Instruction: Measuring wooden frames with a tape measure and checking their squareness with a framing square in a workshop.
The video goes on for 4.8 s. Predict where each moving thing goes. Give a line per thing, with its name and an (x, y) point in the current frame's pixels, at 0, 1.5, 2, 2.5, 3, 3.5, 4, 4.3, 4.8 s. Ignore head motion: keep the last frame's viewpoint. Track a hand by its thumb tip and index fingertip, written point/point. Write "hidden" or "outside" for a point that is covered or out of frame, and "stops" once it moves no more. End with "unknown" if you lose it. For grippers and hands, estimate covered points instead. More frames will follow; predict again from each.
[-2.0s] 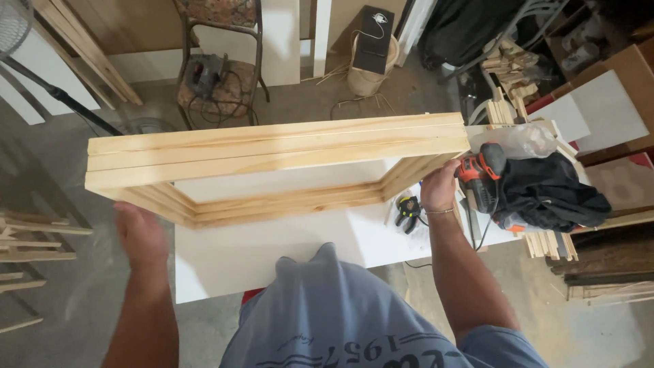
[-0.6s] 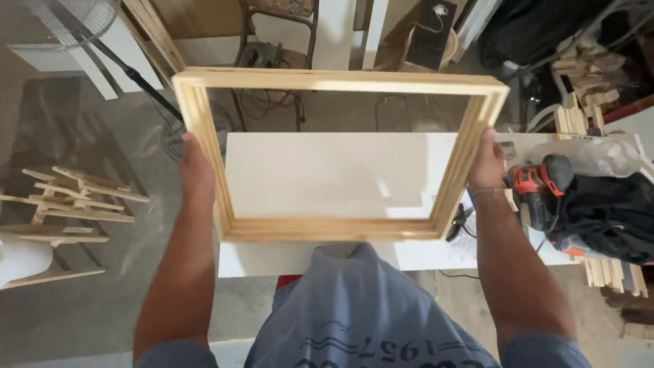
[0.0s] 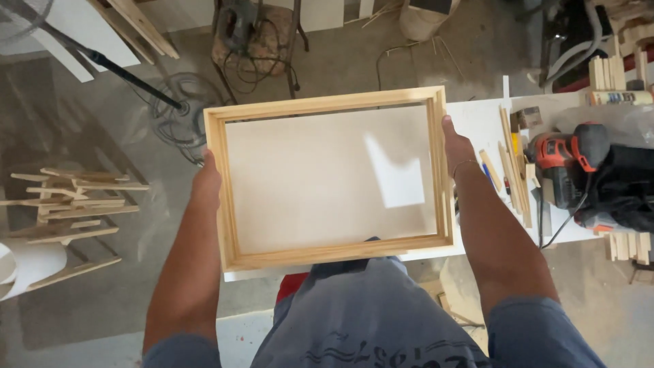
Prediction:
stack of thick pine frames: (329, 179) (380, 183) stops
left hand: (206, 149)/(209, 175) (308, 183)/(303, 173) (425, 264)/(414, 245) (425, 256)/(410, 249) (408, 246)/(411, 235) outside outside outside outside
right hand: (446, 114)/(450, 139) (374, 274)/(359, 270) (371, 276)/(369, 272) (370, 272)/(377, 263) (354, 320)/(347, 315) outside outside outside outside

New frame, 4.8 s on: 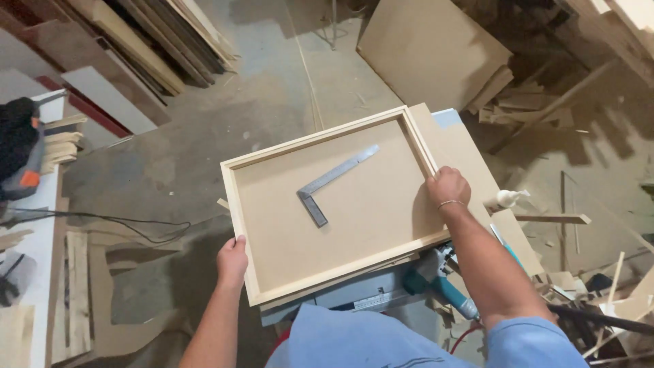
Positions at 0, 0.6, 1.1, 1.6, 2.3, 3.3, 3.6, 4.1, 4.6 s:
stack of thin wooden frames: (337, 204) (351, 176) (359, 199) (371, 207) (354, 220) (351, 212) (347, 205) (375, 197) (375, 184)
left hand: (243, 237)/(240, 237) (205, 247)/(227, 239) (194, 274)/(211, 240) (162, 279)/(153, 242) (153, 273)/(157, 250) (161, 283)/(148, 257) (184, 275)/(184, 259) (199, 266)/(214, 247) (198, 258)/(215, 242)
right hand: (432, 180)/(438, 180) (516, 151)/(477, 162) (551, 182)/(495, 163) (591, 158)/(563, 128) (620, 159)/(598, 124) (614, 159)/(600, 127) (561, 173)/(576, 144) (546, 153)/(525, 148) (567, 153)/(540, 141)

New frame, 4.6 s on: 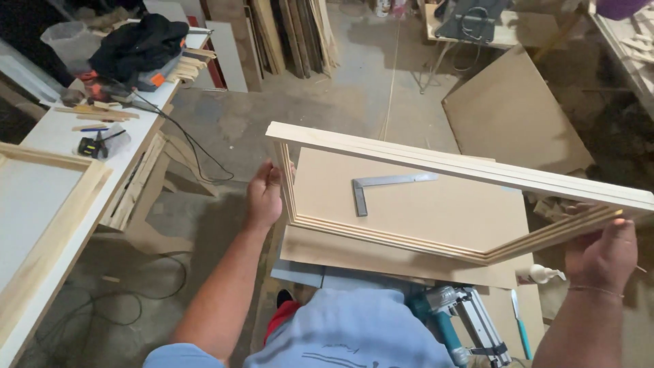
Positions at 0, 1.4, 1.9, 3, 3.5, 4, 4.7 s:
stack of thin wooden frames: (424, 196) (408, 199) (407, 201) (418, 205) (397, 202) (384, 195) (398, 183)
single thin wooden frame: hidden hidden hidden hidden (393, 213) (598, 233) (534, 214)
left hand: (274, 170)/(288, 168) (272, 181)/(279, 174) (275, 186)/(281, 185) (282, 185)/(284, 195) (247, 173)/(286, 178) (260, 167)/(291, 172) (254, 175)/(289, 164)
right hand: (618, 220)/(596, 209) (651, 220)/outside (615, 211)/(614, 197) (411, 178)/(415, 155) (421, 172)/(419, 161) outside (542, 286)/(532, 278)

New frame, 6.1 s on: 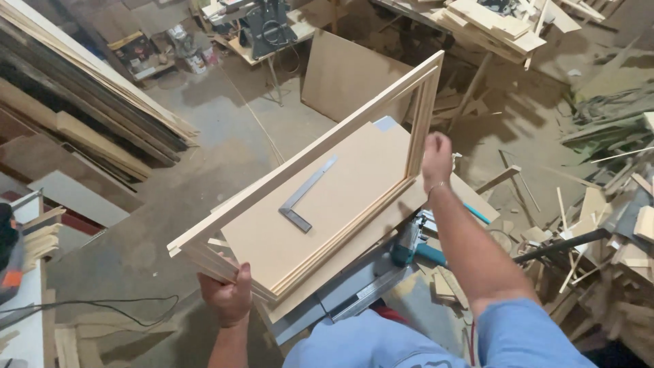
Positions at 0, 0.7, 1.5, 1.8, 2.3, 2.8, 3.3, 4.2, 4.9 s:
stack of thin wooden frames: (322, 184) (334, 190) (337, 174) (333, 183) (327, 185) (336, 175) (336, 174) (320, 177) (317, 183)
left hand: (243, 265)/(223, 264) (242, 252)/(235, 252) (218, 240)/(185, 235) (198, 261)/(189, 252) (210, 252)/(197, 251) (223, 237)/(221, 240) (218, 223)/(224, 239) (216, 226)/(217, 230) (221, 218)/(225, 233)
right hand: (429, 139)/(428, 137) (466, 99)/(454, 106) (465, 90)/(452, 84) (469, 90)/(442, 89) (463, 89)/(442, 78) (440, 98)/(421, 106) (416, 104)/(424, 108) (382, 131)/(387, 67) (296, 170)/(304, 149)

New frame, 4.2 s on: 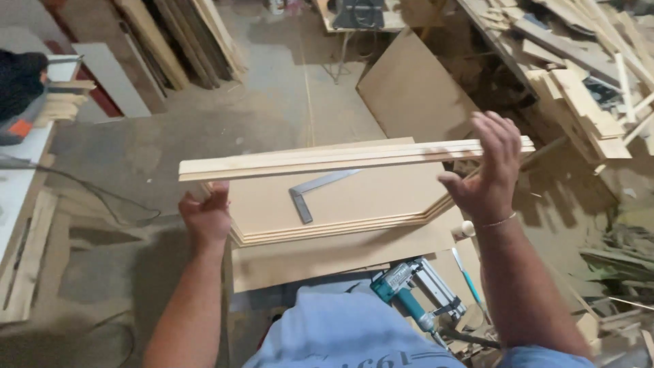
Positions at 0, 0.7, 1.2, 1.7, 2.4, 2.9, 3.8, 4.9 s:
stack of thin wooden frames: (345, 192) (339, 195) (341, 160) (335, 136) (355, 167) (348, 170) (360, 176) (350, 183)
left hand: (222, 183)/(221, 187) (230, 180)/(228, 197) (165, 237)/(151, 212) (223, 195)/(234, 181) (267, 192)/(262, 201) (264, 195)/(261, 208) (269, 192)/(255, 211) (267, 191)/(255, 211)
right hand: (433, 185)/(475, 122) (326, 172)/(343, 157) (372, 131)/(408, 129) (474, 134)/(475, 150) (445, 166)/(445, 176) (443, 173)/(445, 179) (450, 171)/(447, 177) (475, 109)/(498, 69)

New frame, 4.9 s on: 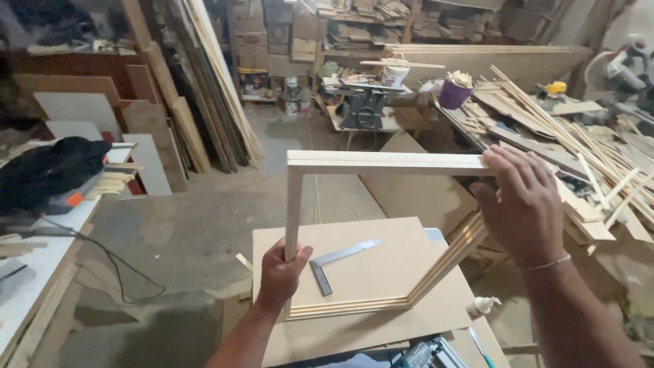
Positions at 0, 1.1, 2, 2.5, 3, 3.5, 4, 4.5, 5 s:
stack of thin wooden frames: (383, 237) (378, 237) (377, 233) (379, 229) (374, 224) (382, 225) (380, 222) (362, 219) (222, 303)
left hand: (308, 248)/(298, 265) (309, 251)/(300, 265) (309, 256)/(300, 262) (298, 276)/(298, 260) (296, 278)/(293, 271) (298, 274)/(301, 280) (297, 267)/(298, 273) (279, 290)/(277, 281) outside
right hand: (473, 181)/(484, 157) (535, 179)/(537, 161) (465, 250)/(459, 234) (462, 271)/(452, 260) (453, 267)/(445, 257) (453, 273)/(445, 263) (453, 270)/(446, 259) (443, 273)/(442, 270) (318, 277)/(319, 286)

